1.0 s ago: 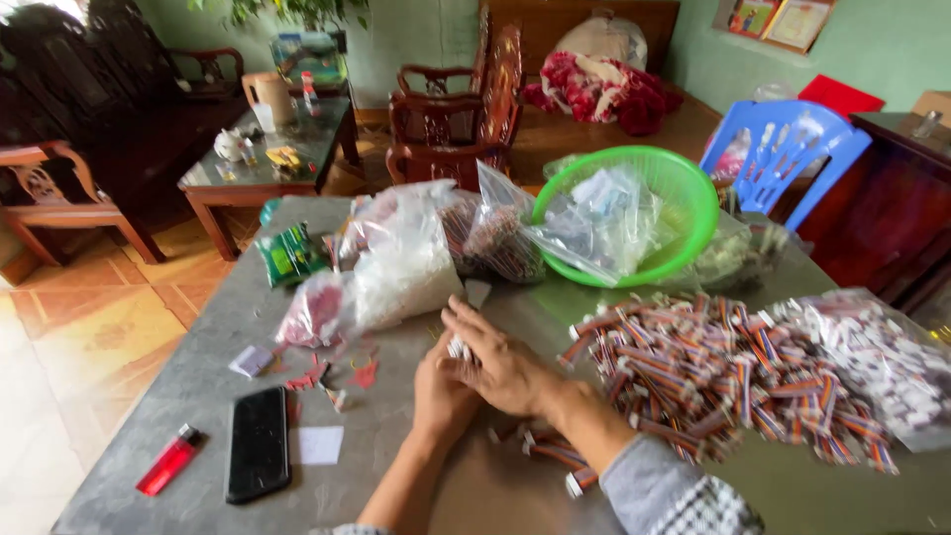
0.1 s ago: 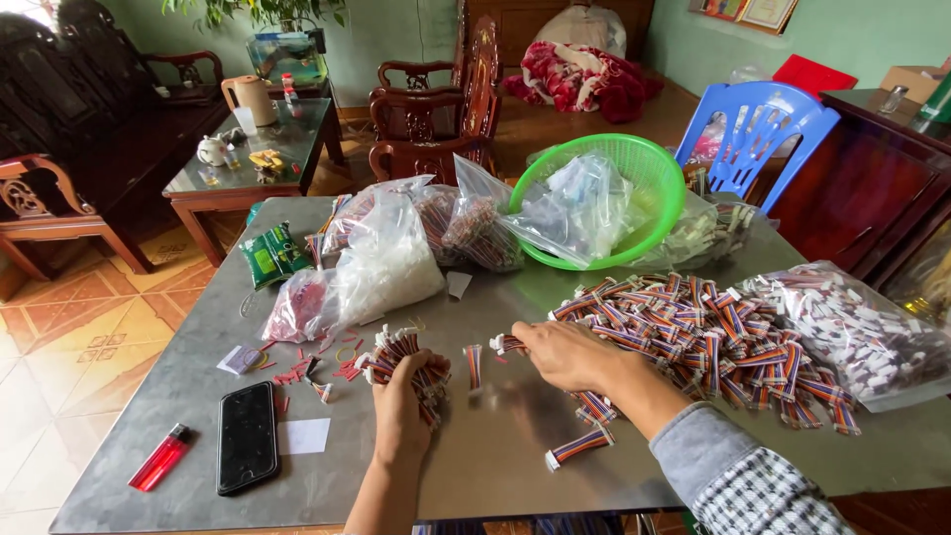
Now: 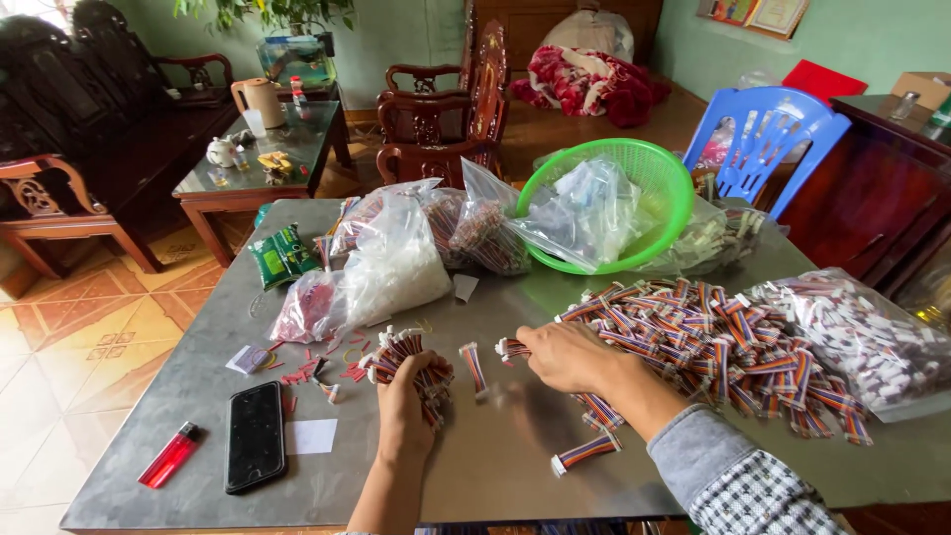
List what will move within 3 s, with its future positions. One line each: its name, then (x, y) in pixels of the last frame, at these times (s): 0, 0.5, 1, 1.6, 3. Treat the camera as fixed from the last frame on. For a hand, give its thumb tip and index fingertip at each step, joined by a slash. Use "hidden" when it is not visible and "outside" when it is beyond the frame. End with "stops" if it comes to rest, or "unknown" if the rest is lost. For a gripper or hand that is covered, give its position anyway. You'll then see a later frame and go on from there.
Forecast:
large bundle of ribbon cables: (409, 372) (403, 366) (430, 364) (419, 356) (453, 357)
small bunch of ribbon cables: (514, 349) (473, 360) (481, 328) hidden hidden
left hand: (427, 356)/(428, 359) (417, 348)/(422, 349) (451, 339)/(442, 344) (434, 337)/(437, 334) (468, 344)/(466, 337)
right hand: (531, 355)/(530, 349) (488, 362)/(491, 358) (484, 336)/(492, 336) (483, 373)/(487, 336) (572, 322)/(583, 318)

